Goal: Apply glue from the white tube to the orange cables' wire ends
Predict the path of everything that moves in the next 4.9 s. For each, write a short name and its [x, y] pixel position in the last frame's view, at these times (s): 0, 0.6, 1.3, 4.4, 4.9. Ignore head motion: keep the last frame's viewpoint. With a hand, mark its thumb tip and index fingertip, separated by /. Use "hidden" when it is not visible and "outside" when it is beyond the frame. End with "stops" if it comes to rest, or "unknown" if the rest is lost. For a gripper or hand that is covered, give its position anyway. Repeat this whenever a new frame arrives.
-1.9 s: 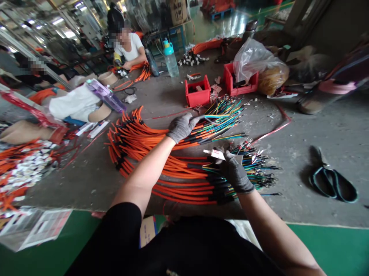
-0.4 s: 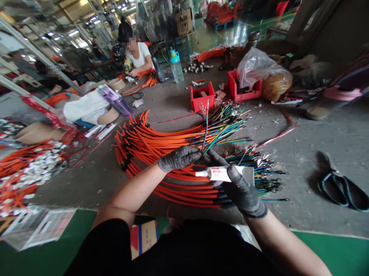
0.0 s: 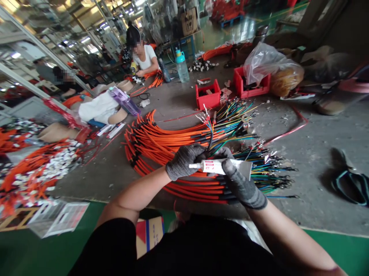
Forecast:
white glue tube: [218, 166] [204, 189] [202, 167] hidden hidden
orange cable with colored wire ends: [199, 157] [192, 156] [173, 164] [190, 154] [197, 158]
left hand: [206, 157]/[205, 159] [209, 150]/[202, 154] [194, 188]/[193, 158] [182, 157]/[181, 144] [202, 163]/[199, 161]
right hand: [223, 163]/[211, 147] [213, 191]/[199, 177] [208, 165]/[198, 172] unknown

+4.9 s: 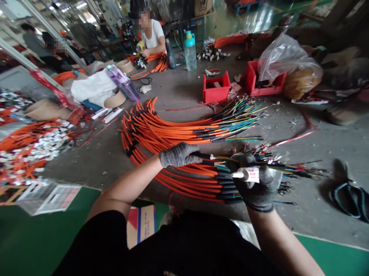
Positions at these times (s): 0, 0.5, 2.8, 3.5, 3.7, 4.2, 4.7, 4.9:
white glue tube: hidden [259, 163] hidden [249, 148] [252, 156] [243, 175] [227, 185] [228, 180]
orange cable with colored wire ends: [199, 155] [210, 155] hidden hidden hidden hidden hidden hidden
orange cable with colored wire ends: hidden hidden [195, 122] [223, 142] [222, 144] [219, 150] [212, 150] [209, 150]
left hand: [204, 161]/[200, 158] [213, 160]/[207, 156] [203, 127]/[196, 133] [228, 154]/[230, 152] [232, 145]/[230, 148] [230, 152]/[227, 152] [223, 130]/[217, 139] [227, 149]/[220, 151]

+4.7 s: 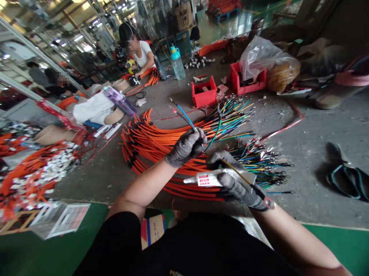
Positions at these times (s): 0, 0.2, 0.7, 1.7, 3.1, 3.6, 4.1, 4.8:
white glue tube: [211, 179] [215, 175] [211, 162] [209, 161] hidden hidden [218, 170] [251, 162]
orange cable with colored wire ends: [197, 150] [194, 151] [185, 158] [189, 145] [185, 162] [185, 159] [193, 156] [195, 152]
left hand: [204, 131]/[203, 140] [205, 147]/[206, 150] [205, 183]/[203, 149] [204, 129]/[195, 137] [195, 197]/[201, 199] [197, 192]/[198, 190] [215, 155]/[218, 151] [198, 156]/[198, 152]
right hand: [220, 175]/[208, 165] [222, 179]/[217, 160] [215, 161]/[209, 168] [214, 166]/[214, 172] unknown

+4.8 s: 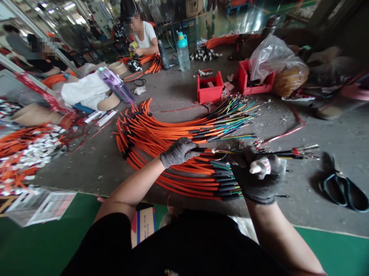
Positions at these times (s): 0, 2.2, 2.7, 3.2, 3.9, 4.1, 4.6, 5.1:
white glue tube: [261, 166] hidden [264, 132] [254, 154] [218, 173] [226, 173] [221, 165] [220, 165]
orange cable with colored wire ends: hidden hidden [206, 152] [220, 145] [208, 147] [204, 151] [196, 156] [196, 153]

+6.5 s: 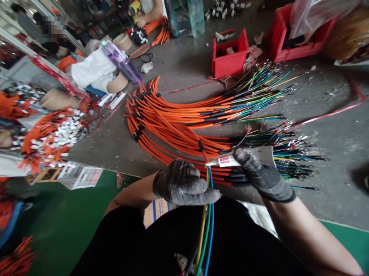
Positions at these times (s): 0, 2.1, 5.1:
white glue tube: [232, 160] [289, 174] hidden
orange cable with colored wire ends: [201, 146] [237, 141] hidden
left hand: [208, 193]/[215, 197] [239, 147]/[245, 141] [251, 144]/[244, 146]
right hand: [234, 155]/[231, 153] [313, 160]/[282, 155] unknown

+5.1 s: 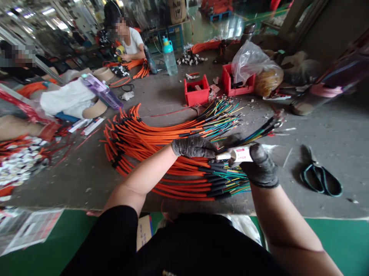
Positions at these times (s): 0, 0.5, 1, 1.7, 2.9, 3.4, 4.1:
white glue tube: hidden [223, 165] [209, 181] [212, 163] [212, 159] [212, 167] [212, 178]
orange cable with colored wire ends: [212, 150] [208, 150] [196, 154] [187, 157] [187, 146] [181, 156] [183, 156]
left hand: [219, 159]/[216, 162] [216, 149]/[210, 153] [205, 148]/[201, 154] [205, 178]/[205, 144] [204, 135]/[197, 142] [198, 202]/[201, 204] [198, 190]/[202, 184]

